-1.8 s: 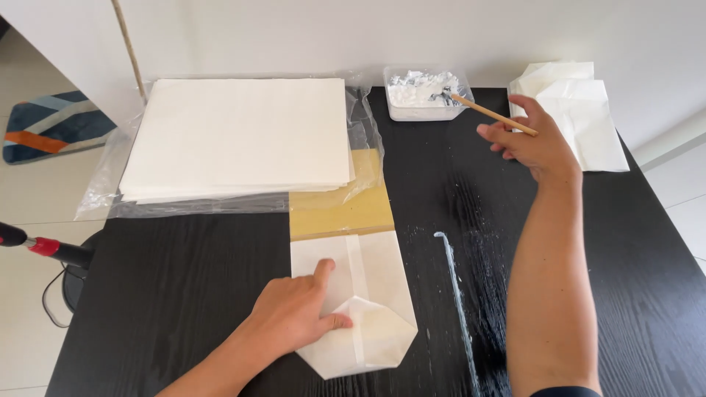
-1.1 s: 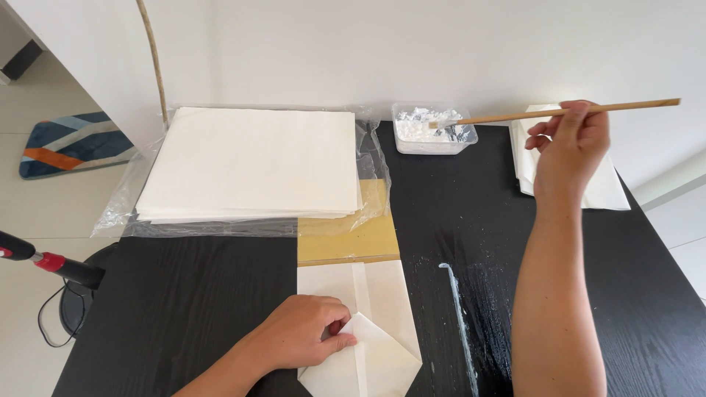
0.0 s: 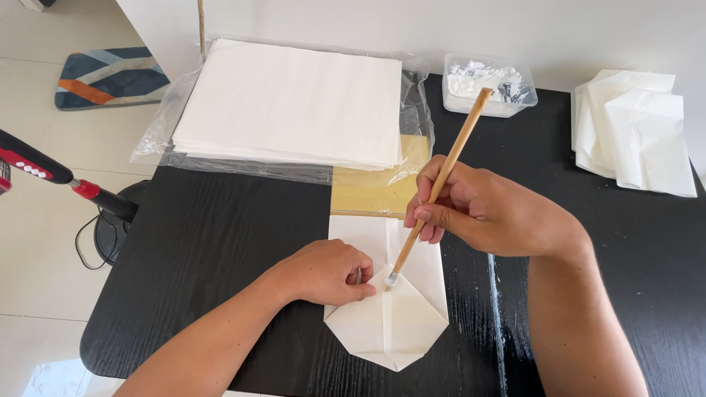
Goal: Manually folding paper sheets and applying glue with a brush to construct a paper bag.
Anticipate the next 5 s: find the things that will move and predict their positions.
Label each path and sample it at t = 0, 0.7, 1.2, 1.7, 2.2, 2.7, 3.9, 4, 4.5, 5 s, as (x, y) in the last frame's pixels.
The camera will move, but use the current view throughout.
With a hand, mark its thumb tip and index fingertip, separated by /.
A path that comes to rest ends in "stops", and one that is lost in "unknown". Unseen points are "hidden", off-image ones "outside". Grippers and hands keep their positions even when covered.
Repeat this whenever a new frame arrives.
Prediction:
wooden glue brush: (439, 185) (430, 190) (450, 182) (468, 168) (462, 169) (458, 175) (447, 195) (444, 198) (450, 198) (457, 195)
right hand: (424, 210)/(424, 209) (412, 214)/(421, 214) (435, 205)/(434, 202) (451, 186)/(456, 184) (445, 191)/(441, 185) (438, 202)/(439, 201) (418, 228)/(451, 218) (415, 230)/(441, 225) (423, 229)/(447, 227) (427, 225)/(455, 223)

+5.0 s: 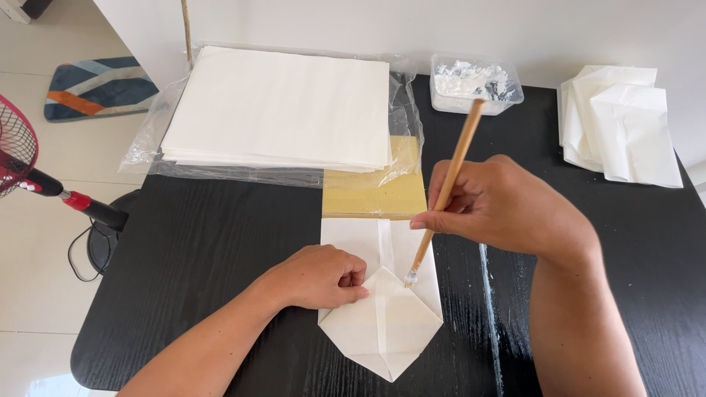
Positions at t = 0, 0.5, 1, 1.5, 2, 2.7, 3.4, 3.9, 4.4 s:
wooden glue brush: (443, 195) (441, 201) (430, 204) (444, 201) (440, 206) (425, 204) (461, 199) (450, 196) (440, 202)
left hand: (365, 295)/(347, 295) (364, 294)/(349, 295) (366, 293)/(348, 294) (367, 293)/(350, 293) (366, 294)/(348, 293) (362, 294)/(349, 294) (357, 295)/(345, 296) (351, 303)/(341, 301) (350, 306)/(347, 304)
right hand: (415, 226)/(442, 223) (415, 235)/(436, 231) (401, 240)/(423, 236) (409, 236)/(423, 239) (407, 246)/(420, 243) (391, 236)/(401, 239) (417, 244)/(424, 230) (413, 233)/(417, 224) (418, 231)/(416, 228)

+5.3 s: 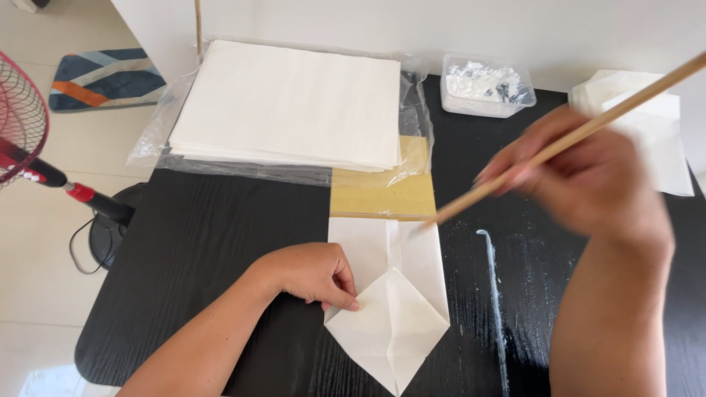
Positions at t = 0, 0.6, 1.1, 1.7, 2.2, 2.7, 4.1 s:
wooden glue brush: (557, 147) (560, 85) (540, 87) (535, 88) (594, 51) (498, 159) (469, 162)
folded white paper bag: (387, 299) (392, 270) (392, 265) (392, 265) (390, 276) (391, 299) (391, 298)
right hand: (513, 179)/(513, 169) (548, 80)/(550, 81) (528, 85)/(527, 83) (522, 84)/(526, 83) (598, 53)/(613, 39) (485, 185)/(486, 162) (457, 188)/(455, 168)

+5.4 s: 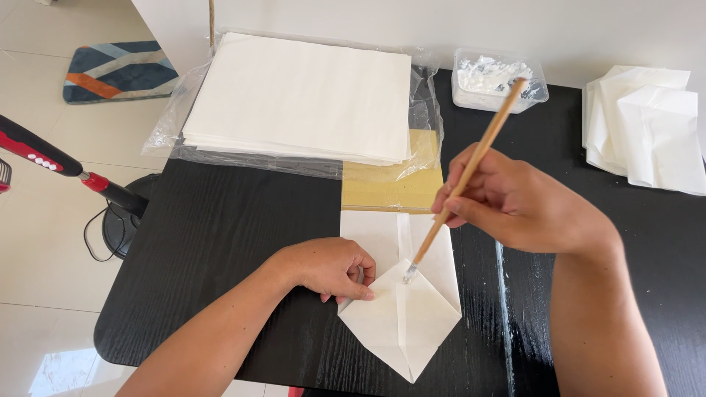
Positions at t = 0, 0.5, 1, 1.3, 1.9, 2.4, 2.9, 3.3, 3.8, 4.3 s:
wooden glue brush: (463, 182) (454, 181) (440, 186) (438, 199) (442, 200) (441, 192) (460, 175) (465, 174) (491, 169) (576, 206)
left hand: (371, 297)/(360, 296) (369, 297)/(360, 296) (370, 296)/(357, 295) (370, 297)/(354, 298) (365, 301)/(349, 302) (360, 304)/(343, 305) (361, 305)/(344, 305) stops
right hand: (456, 206)/(448, 193) (443, 205)/(441, 191) (425, 217)/(423, 199) (421, 231)/(418, 217) (419, 232)/(409, 229) (418, 220)/(411, 216) (437, 208)/(440, 188) (441, 206)/(445, 189) (459, 204)/(468, 183) (635, 196)/(622, 148)

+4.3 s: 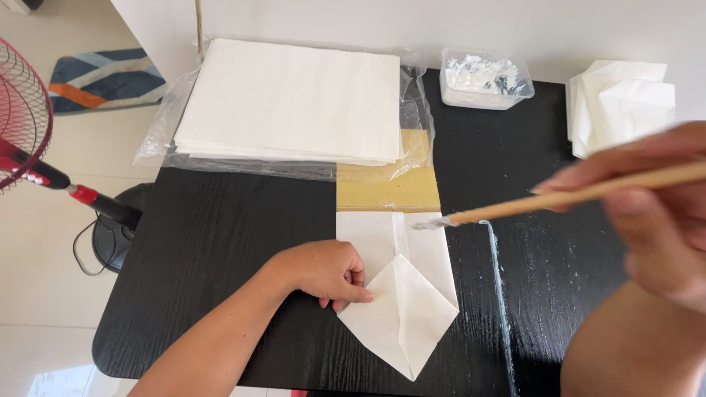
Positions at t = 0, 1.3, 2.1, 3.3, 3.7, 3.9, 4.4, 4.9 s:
wooden glue brush: (568, 197) (446, 195) (544, 331) (584, 371) (583, 377) (591, 372) (563, 324) (508, 288)
left hand: (371, 300)/(349, 302) (372, 294)/(343, 300) (372, 296)/(358, 294) (397, 277)/(392, 278) (396, 301)/(395, 239) (407, 305)/(384, 223) (403, 293)/(387, 226) (400, 292)/(368, 210)
right hand: (623, 185)/(609, 141) (433, 218)/(422, 218) (520, 324)/(535, 328) (556, 360)/(583, 374) (564, 366)/(587, 367) (558, 356)/(554, 342) (514, 320)/(498, 303) (465, 292)/(472, 274)

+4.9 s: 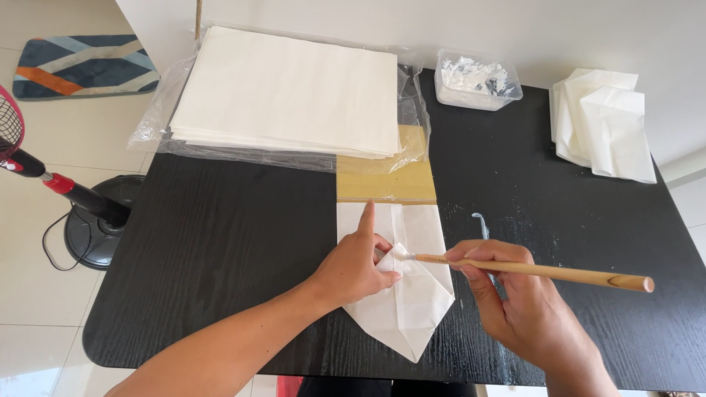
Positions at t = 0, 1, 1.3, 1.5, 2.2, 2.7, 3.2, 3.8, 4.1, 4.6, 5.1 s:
wooden glue brush: (513, 268) (541, 259) (534, 264) (520, 256) (519, 256) (530, 274) (558, 264) (534, 278) (539, 284) (541, 287) (537, 282)
left hand: (403, 278)/(371, 200) (410, 282)/(376, 201) (403, 279)/(376, 204) (402, 280)/(379, 204) (399, 276)/(380, 204) (398, 281)/(382, 212) (382, 266)/(378, 211) (384, 230)/(381, 213) (383, 208)/(389, 223) (380, 196)/(385, 224) (375, 192)/(386, 237)
right hand: (471, 273)/(479, 255) (489, 262)/(496, 249) (497, 281)/(489, 265) (485, 269)/(481, 258) (481, 268)/(482, 256) (490, 287)/(487, 271) (499, 275)/(499, 257) (480, 286)/(479, 272) (487, 284)/(489, 269) (478, 286)/(483, 280) (470, 287)/(473, 277)

